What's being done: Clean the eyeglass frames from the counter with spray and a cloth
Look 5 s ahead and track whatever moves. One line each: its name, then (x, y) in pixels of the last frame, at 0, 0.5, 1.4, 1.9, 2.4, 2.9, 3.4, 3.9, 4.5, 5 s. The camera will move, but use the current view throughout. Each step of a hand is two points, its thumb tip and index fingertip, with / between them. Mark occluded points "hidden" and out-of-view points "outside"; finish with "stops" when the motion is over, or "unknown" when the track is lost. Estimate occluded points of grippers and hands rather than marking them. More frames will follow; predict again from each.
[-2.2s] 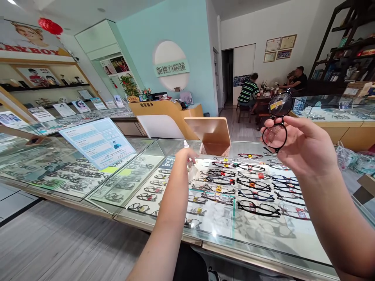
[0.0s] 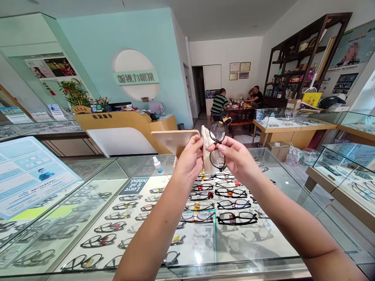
black round eyeglasses: (217, 145) (221, 141) (232, 134) (230, 133) (230, 135) (227, 138) stops
beige cleaning cloth: (207, 150) (212, 157) (222, 155) (224, 158) (221, 158) (223, 161) (224, 158) (224, 156) (221, 156) (226, 159)
left hand: (211, 138)/(200, 139) (212, 135)/(211, 140) (220, 141)/(213, 148) (228, 146)/(220, 143) (229, 147)/(226, 146) (230, 152)/(233, 143) (234, 155)/(230, 157) (234, 150)/(233, 145) (232, 147)/(227, 144) (229, 148)/(232, 151)
right hand: (217, 146)/(220, 149) (220, 142)/(223, 145) (230, 134)/(233, 137) (229, 135)/(232, 138) (229, 136)/(233, 141) (229, 138)/(227, 141) (229, 137)/(228, 139) (230, 137)/(230, 140) (227, 138)/(228, 146) (230, 136)/(230, 144)

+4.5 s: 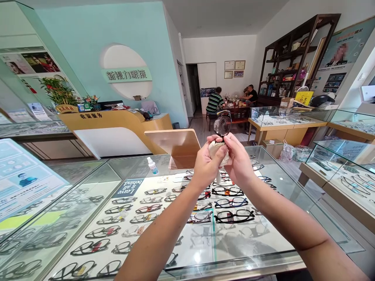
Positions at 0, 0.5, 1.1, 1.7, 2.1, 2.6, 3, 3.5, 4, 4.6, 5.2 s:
beige cleaning cloth: (217, 155) (222, 158) (223, 157) (222, 160) (221, 160) (223, 158) (219, 160) (222, 157) (218, 160) (216, 161) (201, 155)
left hand: (228, 146)/(223, 143) (226, 147)/(229, 149) (230, 151)/(231, 138) (231, 147)/(228, 144) (224, 145)/(229, 145) (233, 153)/(228, 140) (226, 144)/(223, 143) (229, 153)/(229, 141) (219, 141)/(224, 139) (222, 142)/(221, 141) (195, 129)/(202, 141)
right hand: (223, 136)/(225, 145) (226, 134)/(227, 142) (229, 131)/(227, 138) (225, 136)/(225, 144) (228, 135)/(227, 142) (228, 132)/(226, 140) (223, 136)/(223, 145) (228, 132)/(227, 141) (224, 135)/(226, 144) (222, 137)/(223, 144) (217, 141)/(220, 147)

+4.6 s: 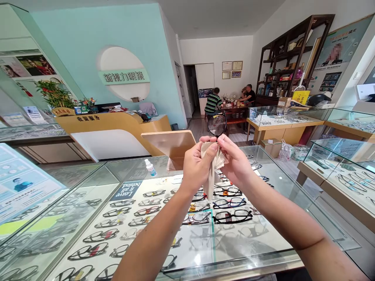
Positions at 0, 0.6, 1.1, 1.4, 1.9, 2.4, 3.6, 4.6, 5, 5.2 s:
black round eyeglasses: (216, 137) (211, 144) (206, 153) (209, 152) (207, 154) (213, 151) (224, 152) (204, 129) (208, 124) (208, 124)
beige cleaning cloth: (212, 162) (198, 157) (195, 154) (198, 154) (201, 168) (207, 158) (193, 149) (173, 146) stops
left hand: (218, 143)/(218, 142) (191, 131)/(198, 143) (190, 129)/(197, 141) (205, 138)/(202, 142) (209, 141)/(204, 146) (215, 147)/(209, 143) (220, 158)/(205, 126) (198, 139)/(175, 122) (195, 138)/(178, 122) (197, 136)/(178, 123)
right hand: (218, 139)/(219, 145) (213, 142)/(216, 149) (205, 154)/(208, 159) (209, 148)/(209, 155) (207, 152)/(205, 159) (214, 147)/(212, 154) (223, 146)/(226, 159) (227, 140)/(235, 123) (232, 135)/(237, 118) (230, 134)/(233, 120)

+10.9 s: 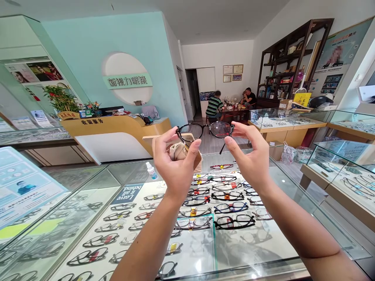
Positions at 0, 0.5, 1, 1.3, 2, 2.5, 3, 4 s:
black round eyeglasses: (206, 130) (209, 130) (206, 133) (209, 134) (209, 134) (209, 135) (208, 134) (231, 132)
beige cleaning cloth: (179, 151) (182, 149) (179, 154) (181, 155) (183, 152) (180, 154) (183, 155) (204, 175)
left hand: (199, 140)/(177, 129) (201, 139)/(184, 127) (200, 142)/(176, 131) (203, 145)/(178, 131) (204, 141)/(180, 129) (205, 146)/(177, 134) (199, 139)/(179, 133) (216, 142)/(214, 148)
right hand: (227, 139)/(230, 125) (229, 140)/(234, 122) (238, 136)/(234, 125) (239, 131)/(235, 129) (239, 130)/(236, 128) (238, 129)/(236, 131) (239, 129)/(236, 131) (230, 145)/(228, 143)

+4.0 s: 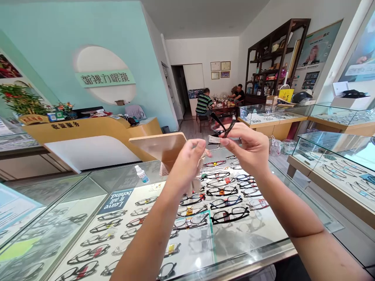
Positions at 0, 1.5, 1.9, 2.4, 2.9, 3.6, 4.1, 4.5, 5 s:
black round eyeglasses: (221, 128) (239, 155) (239, 155) (239, 155) (239, 155) hidden hidden hidden hidden
beige cleaning cloth: (197, 173) (189, 155) (189, 155) (190, 155) (188, 156) (181, 180) (185, 168) (189, 167) (183, 162)
translucent gray eyeglasses: hidden (243, 167) (243, 167) (243, 167) (242, 168) (194, 134) (201, 145) (208, 144) (210, 147)
left hand: (208, 139)/(206, 146) (206, 146)/(200, 157) (207, 146)/(199, 158) (206, 147)/(201, 158) (205, 147)/(198, 158) (199, 145)/(200, 155) (199, 143)/(199, 154) (202, 142)/(200, 152) (165, 129)/(178, 132)
right hand: (221, 141)/(219, 139) (247, 170)/(247, 172) (248, 170)/(246, 172) (247, 169)/(246, 171) (244, 166)/(242, 169) (212, 152)/(198, 138) (212, 145)/(205, 145) (212, 141)/(211, 144) (216, 148)/(215, 151)

